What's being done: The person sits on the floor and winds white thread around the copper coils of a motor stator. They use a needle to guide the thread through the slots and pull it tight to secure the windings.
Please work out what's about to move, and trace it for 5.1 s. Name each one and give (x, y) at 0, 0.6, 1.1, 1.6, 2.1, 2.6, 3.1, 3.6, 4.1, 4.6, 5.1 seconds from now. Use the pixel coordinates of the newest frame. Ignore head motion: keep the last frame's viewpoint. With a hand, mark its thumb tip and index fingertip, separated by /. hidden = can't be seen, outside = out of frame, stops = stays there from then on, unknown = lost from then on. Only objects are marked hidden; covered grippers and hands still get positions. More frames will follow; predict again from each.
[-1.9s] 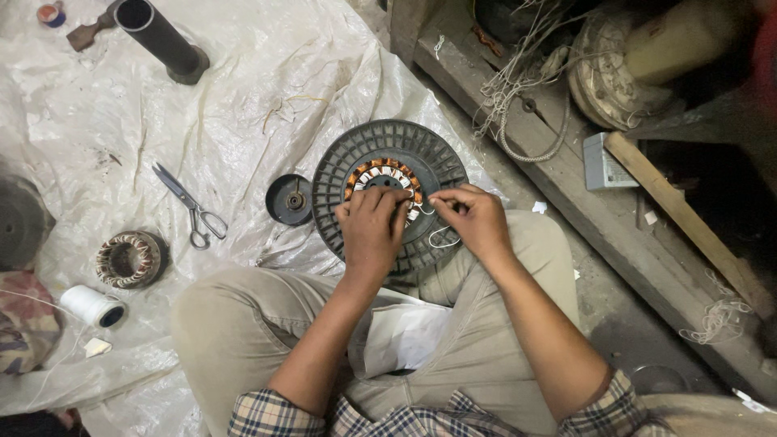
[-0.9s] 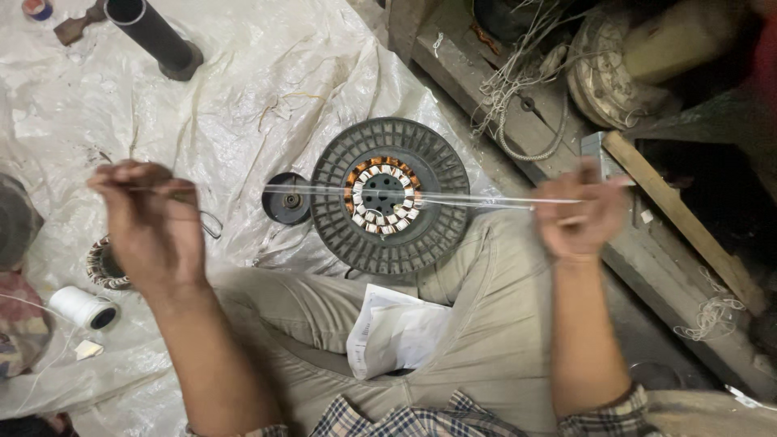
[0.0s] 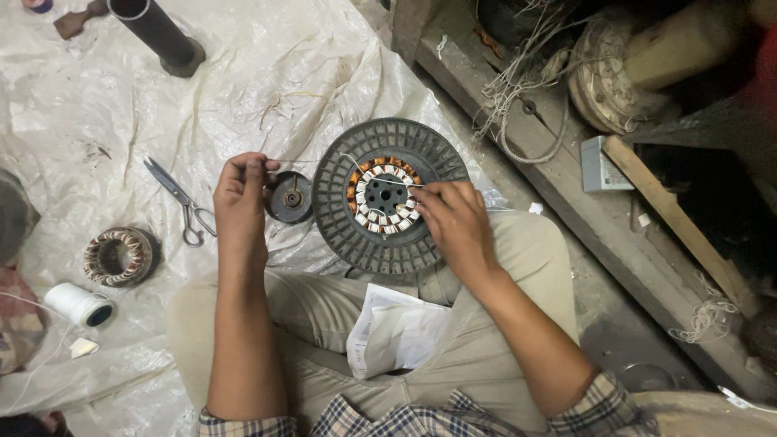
white lacing thread: (370, 177) (390, 183) (425, 192) (429, 201) (428, 201) (430, 203) (439, 195) (407, 209) (466, 180) (446, 178) (415, 205)
thin wire needle: (284, 161) (292, 179) (405, 211) (429, 207) (429, 208) (425, 207) (416, 208) (322, 192) (195, 170) (329, 171) (410, 208)
left hand: (255, 160)/(264, 158) (278, 165)/(286, 166) (396, 218)/(394, 211) (402, 217)/(400, 200) (398, 222)/(407, 209) (404, 228)/(413, 214) (404, 218)/(396, 202) (366, 196)/(362, 195) (156, 170)/(168, 171) (318, 173)/(322, 168) (402, 212)/(399, 205)
right hand: (419, 210)/(414, 193) (416, 209)/(419, 187) (416, 223)/(414, 208) (447, 201)/(449, 192) (446, 205)/(446, 194) (442, 201)/(436, 199) (428, 212)/(428, 202) (409, 226)/(407, 187) (618, 167)/(603, 161) (539, 173)/(561, 158) (421, 212)/(422, 205)

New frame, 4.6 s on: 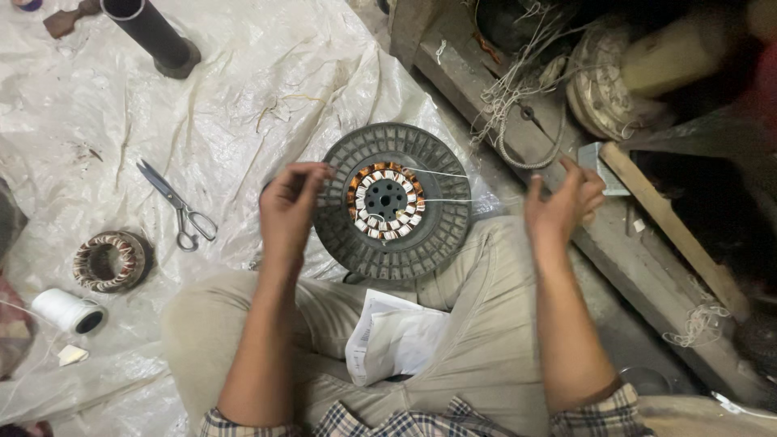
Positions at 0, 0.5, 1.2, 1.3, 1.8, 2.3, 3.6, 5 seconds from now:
white lacing thread: (447, 180) (417, 206) (435, 204) (434, 206) (428, 207) (424, 210) (459, 191) (443, 194)
thin wire needle: (333, 171) (413, 208) (442, 203) (441, 204) (432, 207) (424, 210) (191, 181) (431, 201)
left hand: (322, 173)/(326, 168) (405, 212)/(402, 205) (408, 224)/(415, 210) (409, 224)/(415, 211) (406, 231)/(416, 215) (411, 239)/(419, 218) (151, 176)/(159, 174) (416, 223)/(411, 197)
right hand: (537, 176)/(558, 161) (423, 213)/(424, 205) (453, 205)/(453, 194) (454, 208)/(454, 197) (440, 210)/(440, 201) (435, 213)/(433, 206) (606, 176)/(590, 159) (449, 202)/(451, 195)

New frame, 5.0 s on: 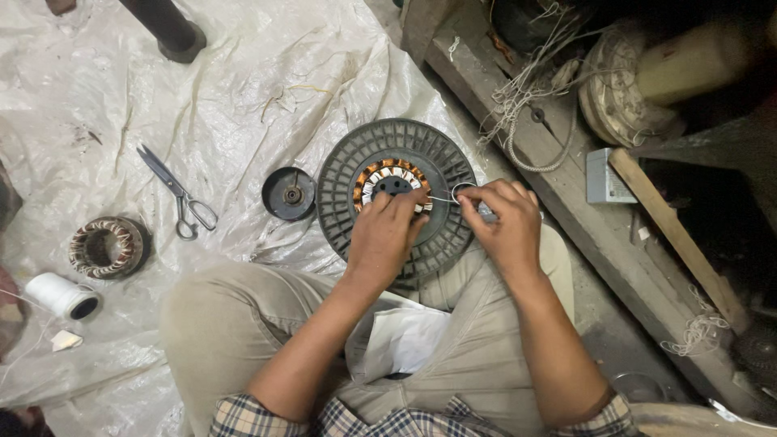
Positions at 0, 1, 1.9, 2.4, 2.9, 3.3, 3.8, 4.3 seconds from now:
white lacing thread: (455, 192) (461, 188) (461, 189) (463, 188) (462, 187) (464, 187) (440, 203) (440, 199)
left hand: (426, 221)/(423, 194) (426, 220)/(428, 209) (426, 217)/(427, 205) (418, 212)/(416, 200) (415, 212)/(414, 199) (419, 211)/(413, 197) (419, 210)/(410, 198) (384, 191)/(384, 184)
right hand: (460, 200)/(463, 194) (456, 212)/(455, 200) (458, 212)/(456, 199) (450, 215)/(449, 204) (447, 210)/(442, 201) (437, 211)/(438, 201) (442, 210)/(444, 188) (437, 211)/(441, 169)

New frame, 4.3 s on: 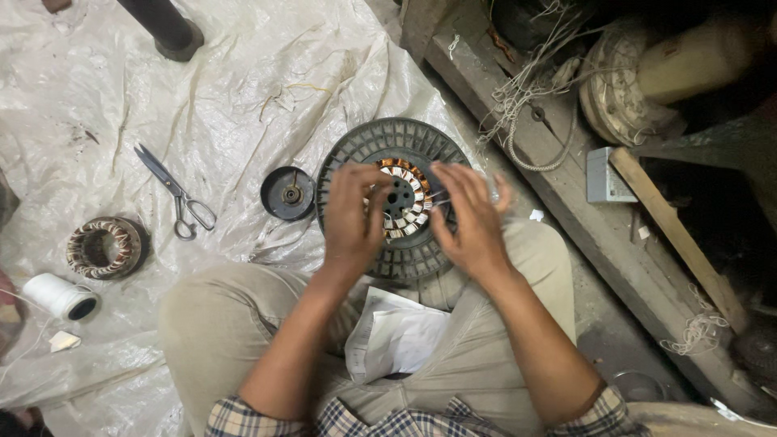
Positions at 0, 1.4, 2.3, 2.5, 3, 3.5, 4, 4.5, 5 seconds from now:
white lacing thread: (437, 198) (436, 178) (438, 179) (442, 180) (420, 198) (431, 202) (447, 206) (442, 207) (434, 207)
thin wire needle: hidden hidden (335, 165) (343, 164) (415, 203) (427, 202) (450, 206) (442, 207) (429, 205)
left hand: (381, 190)/(380, 183) (316, 168)/(316, 163) (325, 168)/(325, 163) (334, 169)/(334, 162) (413, 208)/(408, 197) (421, 207)/(413, 199) (410, 211)/(412, 202) stops
right hand: (435, 210)/(438, 167) (429, 208)/(419, 187) (432, 212)/(427, 201) (433, 213)/(430, 202) (425, 207)/(423, 184) (443, 203)/(441, 193) (462, 201)/(465, 191) (458, 206)/(458, 196) (440, 208)/(437, 199)

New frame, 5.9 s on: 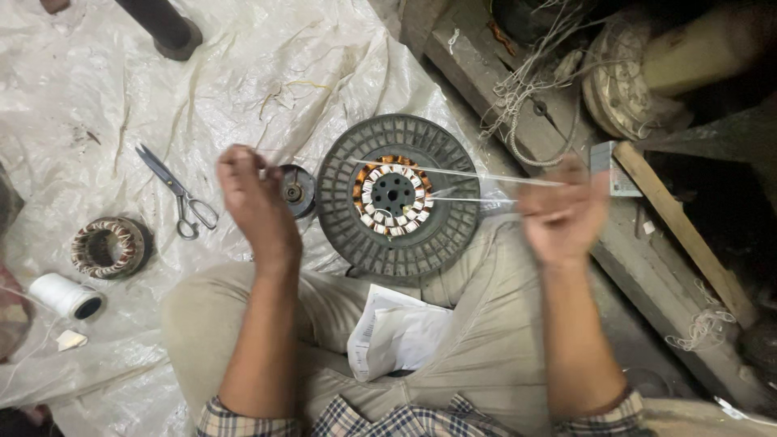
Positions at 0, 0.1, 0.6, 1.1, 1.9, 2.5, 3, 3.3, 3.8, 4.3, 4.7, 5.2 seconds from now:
white lacing thread: (467, 178) (480, 175) (476, 182) (447, 175) (446, 179) (445, 195) (444, 197) stops
thin wire needle: (279, 153) (282, 152) (352, 161) (359, 167) (409, 189) (440, 194) (451, 197) (448, 197) stops
left hand: (246, 152)/(258, 153) (238, 149)/(247, 149) (343, 161)/(339, 165) (347, 164)/(344, 171) (402, 193)/(398, 191) (417, 204)/(416, 188) (414, 216)/(424, 202) (416, 216)/(427, 200) (436, 226)/(433, 204) (440, 233)/(435, 202) stops
right hand: (611, 164)/(570, 165) (638, 165)/(603, 167) (565, 171)/(574, 159) (433, 208)/(421, 186) (423, 200)/(424, 176) (463, 189)/(463, 182) (466, 195)/(468, 185) (463, 201)/(464, 189) (460, 202)/(463, 190) (460, 203)/(462, 192) stops

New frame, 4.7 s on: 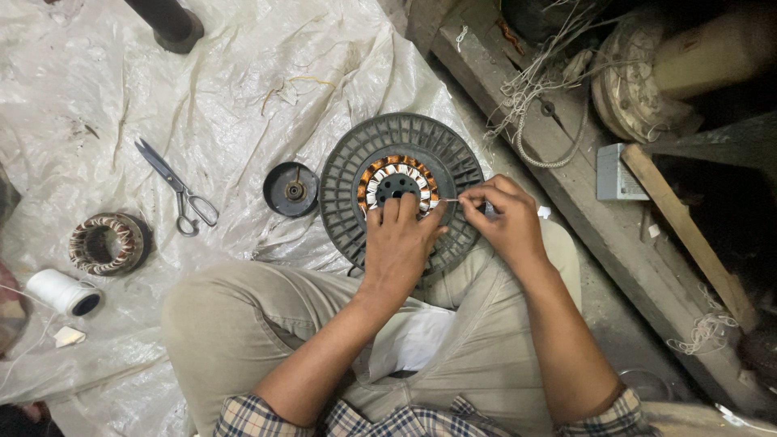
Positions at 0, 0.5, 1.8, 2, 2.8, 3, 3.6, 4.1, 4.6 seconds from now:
white lacing thread: (448, 200) (449, 200) (443, 198) (422, 203) (476, 171) (462, 192) (446, 191) (454, 192) (456, 195)
thin wire needle: (452, 200) (454, 200) hidden hidden (332, 153) (385, 175) (436, 191) (466, 193) (465, 195)
left hand: (446, 233)/(443, 202) (446, 234)/(444, 206) (411, 201)/(407, 195) (386, 184)/(383, 180) (321, 153)/(323, 156) (378, 173)/(373, 177) (420, 192)/(414, 189) (420, 216)/(436, 195) (426, 219)/(440, 201)
right hand: (462, 204)/(464, 193) (465, 202)/(464, 193) (443, 201)/(445, 186) (430, 216)/(433, 171) (540, 171)/(542, 164) (557, 168)/(568, 154) (460, 195)/(459, 184) (482, 191)/(486, 180) (480, 197)/(483, 185)

